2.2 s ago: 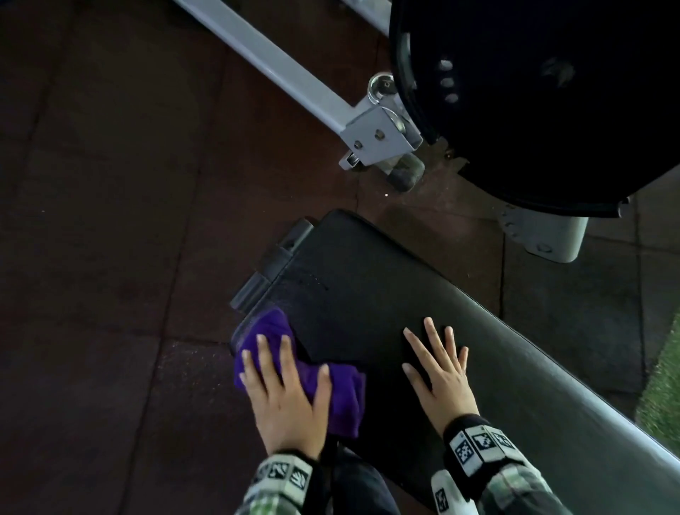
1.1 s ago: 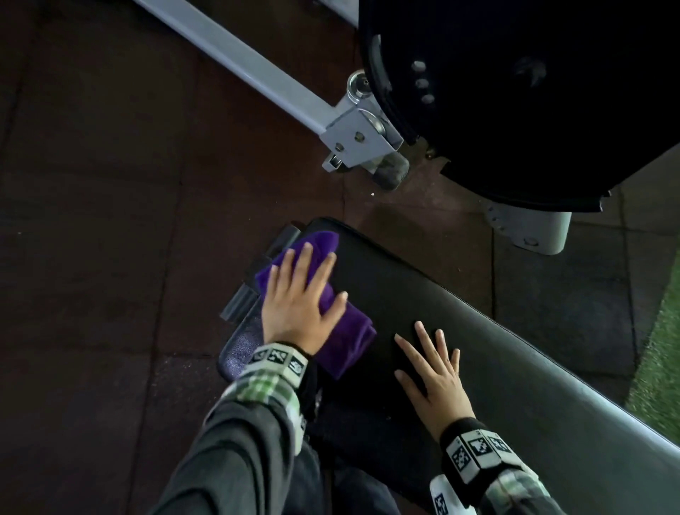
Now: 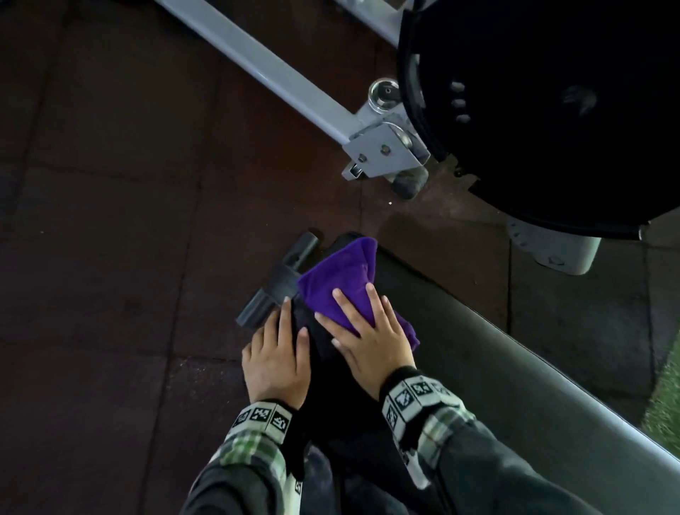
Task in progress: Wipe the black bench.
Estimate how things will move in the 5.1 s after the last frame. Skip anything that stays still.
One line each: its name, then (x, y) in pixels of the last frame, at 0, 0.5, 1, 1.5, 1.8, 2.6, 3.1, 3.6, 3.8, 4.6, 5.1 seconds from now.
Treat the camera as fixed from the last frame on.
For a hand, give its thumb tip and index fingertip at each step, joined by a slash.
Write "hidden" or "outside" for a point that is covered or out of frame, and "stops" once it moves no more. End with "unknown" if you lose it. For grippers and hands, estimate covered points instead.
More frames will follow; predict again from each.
purple cloth: (355, 294) (402, 272) (449, 318) (421, 296) (471, 336) (345, 259) (336, 271) (315, 307) (318, 301) (288, 346) (270, 386)
left hand: (305, 333)/(290, 308) (307, 329)/(292, 302) (307, 328)/(292, 303) (305, 328)/(287, 299) (308, 323)/(292, 305) (311, 336)/(290, 307) (326, 256)/(310, 239) (320, 301)/(301, 270) (342, 279)/(314, 258) (289, 319)/(269, 297) (288, 372)/(227, 354)
right hand: (336, 342)/(321, 313) (388, 299)/(372, 269) (439, 291)/(446, 277) (409, 270)/(408, 250) (459, 307)/(460, 290) (320, 243)/(318, 241) (350, 252)/(342, 232) (380, 272)/(378, 242) (379, 272)/(378, 241) (381, 279)/(381, 246) (382, 333)/(376, 295)

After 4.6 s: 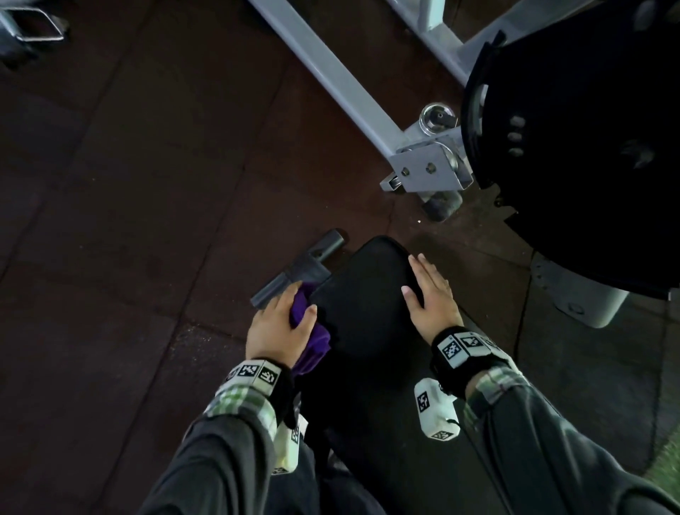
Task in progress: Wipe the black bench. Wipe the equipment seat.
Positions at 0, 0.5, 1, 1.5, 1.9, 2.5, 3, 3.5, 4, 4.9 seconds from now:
purple cloth: (305, 329) (281, 362) (324, 430) (342, 450) (328, 443) hidden hidden hidden hidden hidden
left hand: (311, 304)/(296, 280) (301, 353)/(247, 323) (355, 418)/(281, 402) (375, 448)/(309, 412) (355, 436)/(288, 401) unknown
right hand: (406, 286)/(411, 255) (396, 336)/(399, 299) (396, 361)/(401, 323) (396, 361)/(401, 323) (398, 367)/(402, 327) unknown

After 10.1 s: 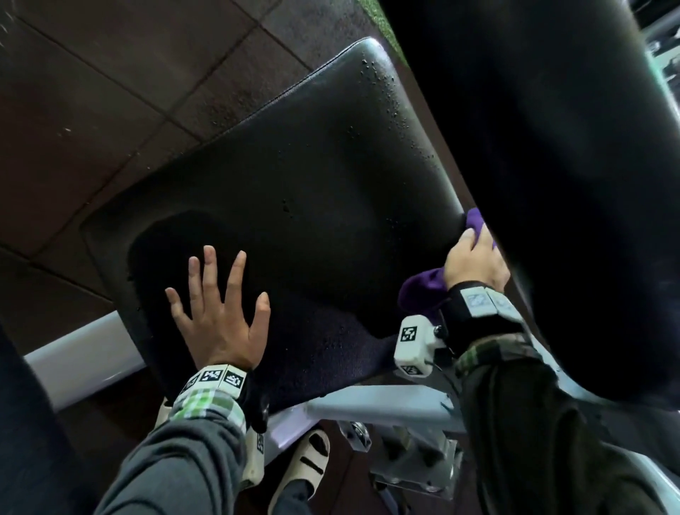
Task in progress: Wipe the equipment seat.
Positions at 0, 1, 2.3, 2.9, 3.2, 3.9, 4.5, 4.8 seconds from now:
purple cloth: (449, 265) (452, 290) (426, 241) (421, 218) (441, 253) (428, 214) (399, 188) (411, 178)
left hand: (260, 296)/(236, 256) (220, 235)/(202, 194) (219, 235)/(201, 195) (222, 228)/(201, 189) (218, 202)/(194, 162) stops
right hand: (475, 230)/(477, 237) (467, 263)/(493, 256) (418, 227)/(435, 193) (414, 208)/(433, 172) (459, 218)/(472, 216) (431, 192)/(449, 171) (390, 192)/(395, 149) (427, 133)/(439, 126)

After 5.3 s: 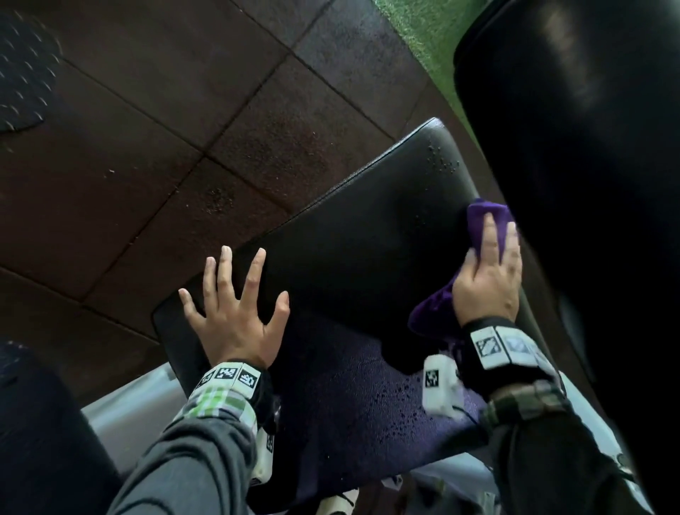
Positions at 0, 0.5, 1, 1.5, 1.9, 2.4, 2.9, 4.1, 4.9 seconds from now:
purple cloth: (471, 268) (430, 172) (445, 192) (447, 204) (399, 172) (435, 184) (431, 201) (439, 258) (486, 300)
right hand: (473, 249)/(488, 218) (427, 153)/(440, 116) (461, 157)/(470, 138) (454, 188)/(462, 146) (393, 188)/(374, 150) (436, 187)/(429, 137) (446, 221)/(424, 169) (436, 292)/(412, 241) (491, 314)/(478, 258)

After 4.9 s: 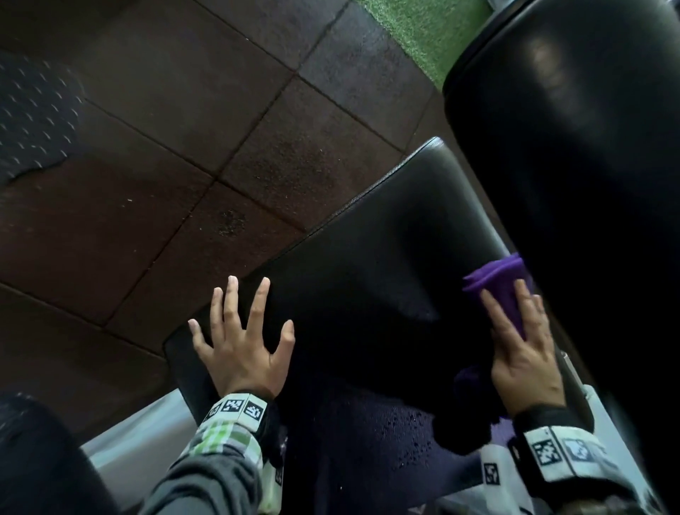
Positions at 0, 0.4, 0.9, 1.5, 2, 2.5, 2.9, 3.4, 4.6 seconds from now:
purple cloth: (497, 324) (475, 306) (515, 345) (528, 377) (508, 388) (496, 367) (499, 402) (454, 420) (415, 353)
right hand: (504, 338)/(487, 281) (464, 336)/(448, 284) (511, 336)/(524, 293) (527, 367)/(539, 332) (495, 415)/(491, 367) (468, 373)/(474, 334) (485, 431)/(477, 385) (454, 462)/(427, 418) (413, 385)/(380, 342)

